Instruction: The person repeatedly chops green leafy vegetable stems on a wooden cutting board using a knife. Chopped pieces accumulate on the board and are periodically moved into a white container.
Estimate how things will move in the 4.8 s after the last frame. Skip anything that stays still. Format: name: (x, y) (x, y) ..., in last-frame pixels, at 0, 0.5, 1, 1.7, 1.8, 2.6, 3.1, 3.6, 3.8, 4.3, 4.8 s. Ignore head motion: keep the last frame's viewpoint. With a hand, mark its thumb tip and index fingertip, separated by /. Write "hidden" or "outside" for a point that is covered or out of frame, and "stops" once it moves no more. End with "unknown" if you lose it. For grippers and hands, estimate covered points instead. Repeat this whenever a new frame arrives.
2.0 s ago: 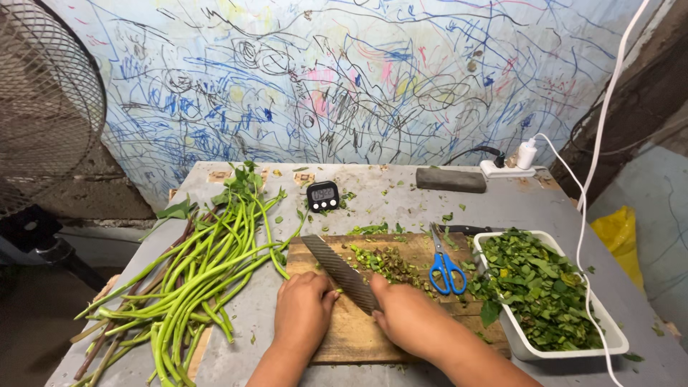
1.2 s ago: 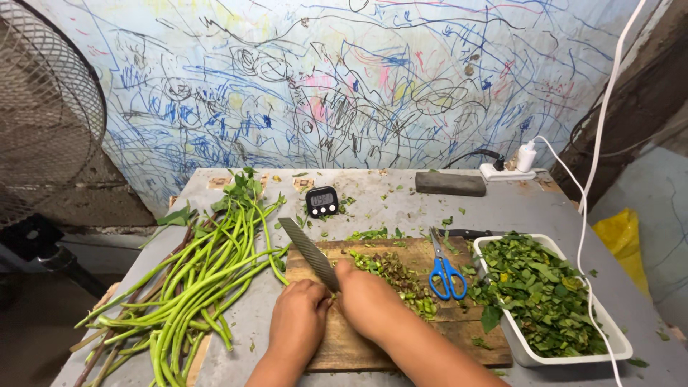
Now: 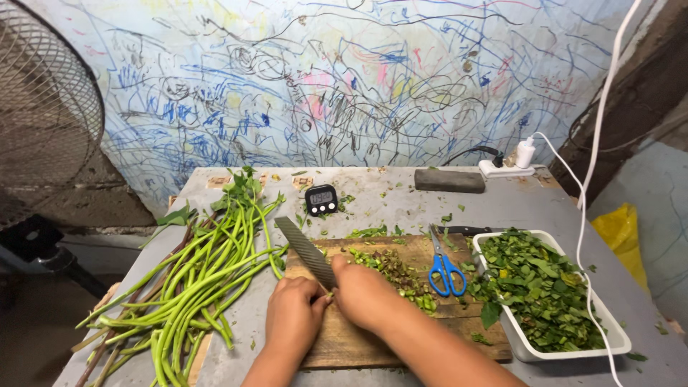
large kitchen knife with striped blade: (311, 258) (367, 280) (348, 270) (358, 277) (348, 266) (328, 253) (328, 255) (353, 278) (326, 251) (339, 264) (350, 271)
green vegetable stem with leafy tip: (273, 266) (288, 262) (291, 261) (296, 257) (295, 257) (292, 260) stops
long curved green vegetable stem: hidden (291, 301) (260, 308) stops
left hand: (329, 300)/(319, 299) (350, 299)/(346, 297) (350, 299)/(340, 297) (344, 296)/(342, 290) (345, 296)/(342, 292) (343, 297)/(338, 292) (344, 298)/(339, 296) (341, 296)/(337, 292) stops
right hand: (337, 290)/(343, 274) (391, 322)/(403, 304) (374, 309)/(383, 292) (389, 316)/(398, 299) (377, 305)/(383, 291) (354, 271)/(360, 270) (355, 287)/(361, 280) (383, 315)/(390, 296) (350, 274)/(356, 273) (366, 303)/(375, 287) (375, 310)/(384, 292)

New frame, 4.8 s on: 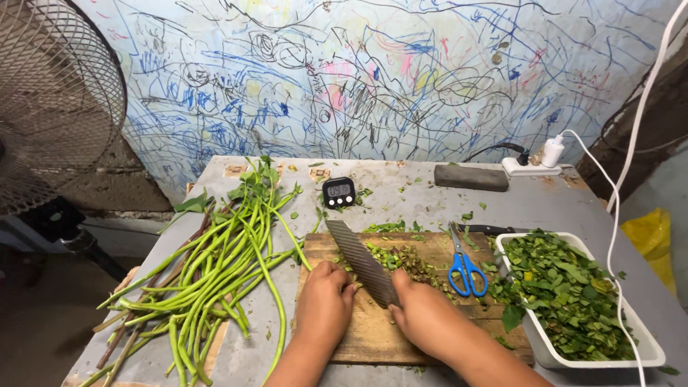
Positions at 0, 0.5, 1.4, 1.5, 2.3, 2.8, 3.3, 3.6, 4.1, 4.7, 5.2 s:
large kitchen knife with striped blade: (364, 267) (362, 269) (361, 263) (349, 249) (348, 250) (339, 241) (336, 246) (361, 263) (349, 252) (349, 258) (337, 246)
green vegetable stem with leafy tip: (302, 256) (303, 260) (300, 263) (299, 261) (294, 269) (295, 268) (294, 273) (296, 271) stops
right hand: (390, 307)/(400, 289) (390, 309)/(401, 294) (385, 304)/(395, 287) (372, 286)/(382, 272) (372, 286)/(380, 274) (363, 277)/(371, 264) (364, 275)/(373, 270) (386, 303)/(396, 285) (373, 288)/(381, 273) (376, 294)/(383, 276) (363, 278)/(370, 266)

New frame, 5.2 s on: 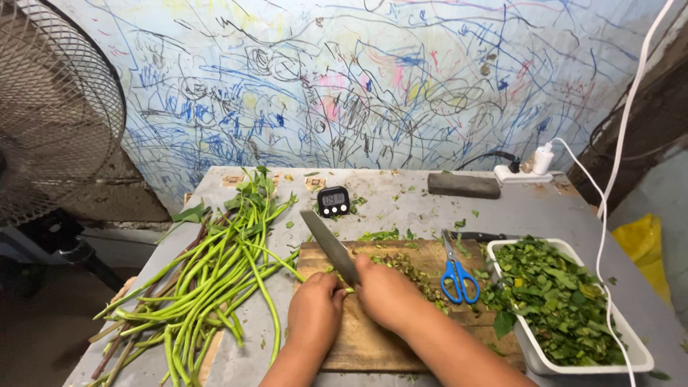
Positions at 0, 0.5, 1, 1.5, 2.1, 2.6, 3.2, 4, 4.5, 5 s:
right hand: (359, 284)/(366, 273) (358, 288)/(365, 273) (355, 278)/(363, 271) (365, 290)/(369, 280) (364, 289)/(368, 278) (369, 302)/(374, 285) (361, 297)/(365, 281) (367, 292)/(367, 277) (360, 283)/(359, 273) (356, 277)/(356, 271)

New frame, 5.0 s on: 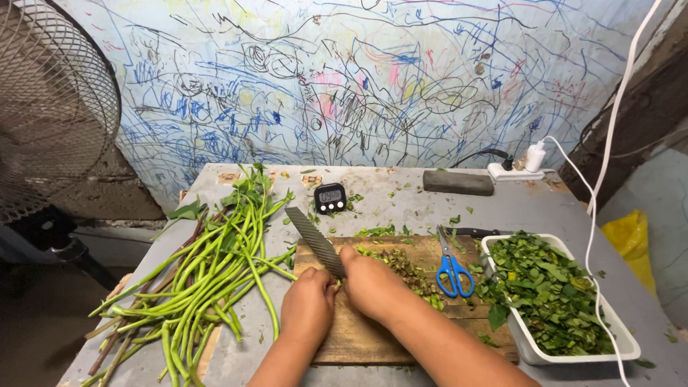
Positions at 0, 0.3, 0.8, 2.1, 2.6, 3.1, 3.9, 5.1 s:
large kitchen knife with striped blade: (320, 246) (339, 263) (337, 265) (338, 267) (324, 260) (341, 255) (371, 298) (362, 261)
green vegetable stem with leafy tip: (289, 275) (291, 276) (286, 277) (287, 276) (289, 278) (289, 278) (292, 272) (312, 277)
left hand: (335, 286)/(331, 284) (335, 285)/(330, 284) (334, 288)/(327, 283) (329, 283)/(327, 282) (331, 286)/(327, 283) (332, 289)/(330, 287) (336, 283)/(332, 279) (365, 295)/(362, 293)
right hand: (353, 272)/(353, 266) (372, 296)/(372, 282) (373, 301)/(373, 281) (374, 301)/(375, 280) (360, 282)/(359, 270) (358, 281)/(362, 265) (397, 336)/(405, 312) (384, 303)/(395, 292)

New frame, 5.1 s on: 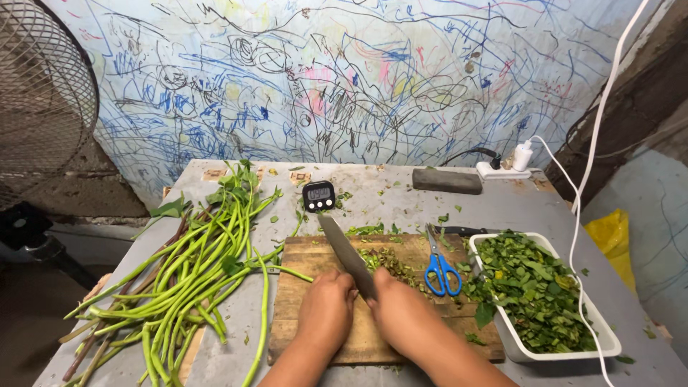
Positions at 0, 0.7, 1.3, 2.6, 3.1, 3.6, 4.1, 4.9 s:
long curved green vegetable stem: (265, 304) (265, 304) (265, 304) (265, 304) (276, 289) (278, 296) (254, 241) hidden
left hand: (353, 293)/(350, 291) (347, 290)/(346, 288) (344, 288)/(342, 286) (343, 288)/(340, 280) (270, 327)/(272, 290) (264, 339)/(271, 315) (223, 252)/(233, 233) (348, 300)/(351, 290)
right hand: (372, 301)/(383, 289) (379, 305)/(392, 291) (362, 288)/(372, 274) (369, 299)/(380, 284) (369, 298)/(378, 284) (368, 299)/(378, 284) (368, 299)/(378, 285) (375, 307)/(385, 291)

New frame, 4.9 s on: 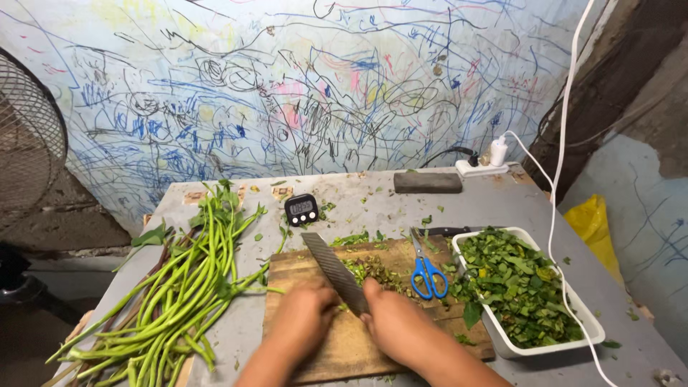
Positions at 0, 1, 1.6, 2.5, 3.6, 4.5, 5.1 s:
large kitchen knife with striped blade: (340, 277) (330, 265) (327, 262) (344, 279) (343, 277) (321, 266) (321, 270)
green vegetable stem with leafy tip: (279, 291) (283, 306) (280, 313) (278, 311) (280, 313) (273, 315) (274, 314)
left hand: (336, 315)/(337, 305) (343, 304)/(334, 301) (337, 303)/(332, 299) (337, 304)/(330, 301) (332, 300)/(326, 298) (327, 304)/(326, 299) (329, 304)/(326, 300)
right hand: (363, 319)/(372, 303) (356, 303)/(367, 289) (351, 294)/(360, 283) (370, 315)/(381, 296) (372, 314)/(381, 295) (350, 298)/(357, 280) (350, 304)/(356, 284)

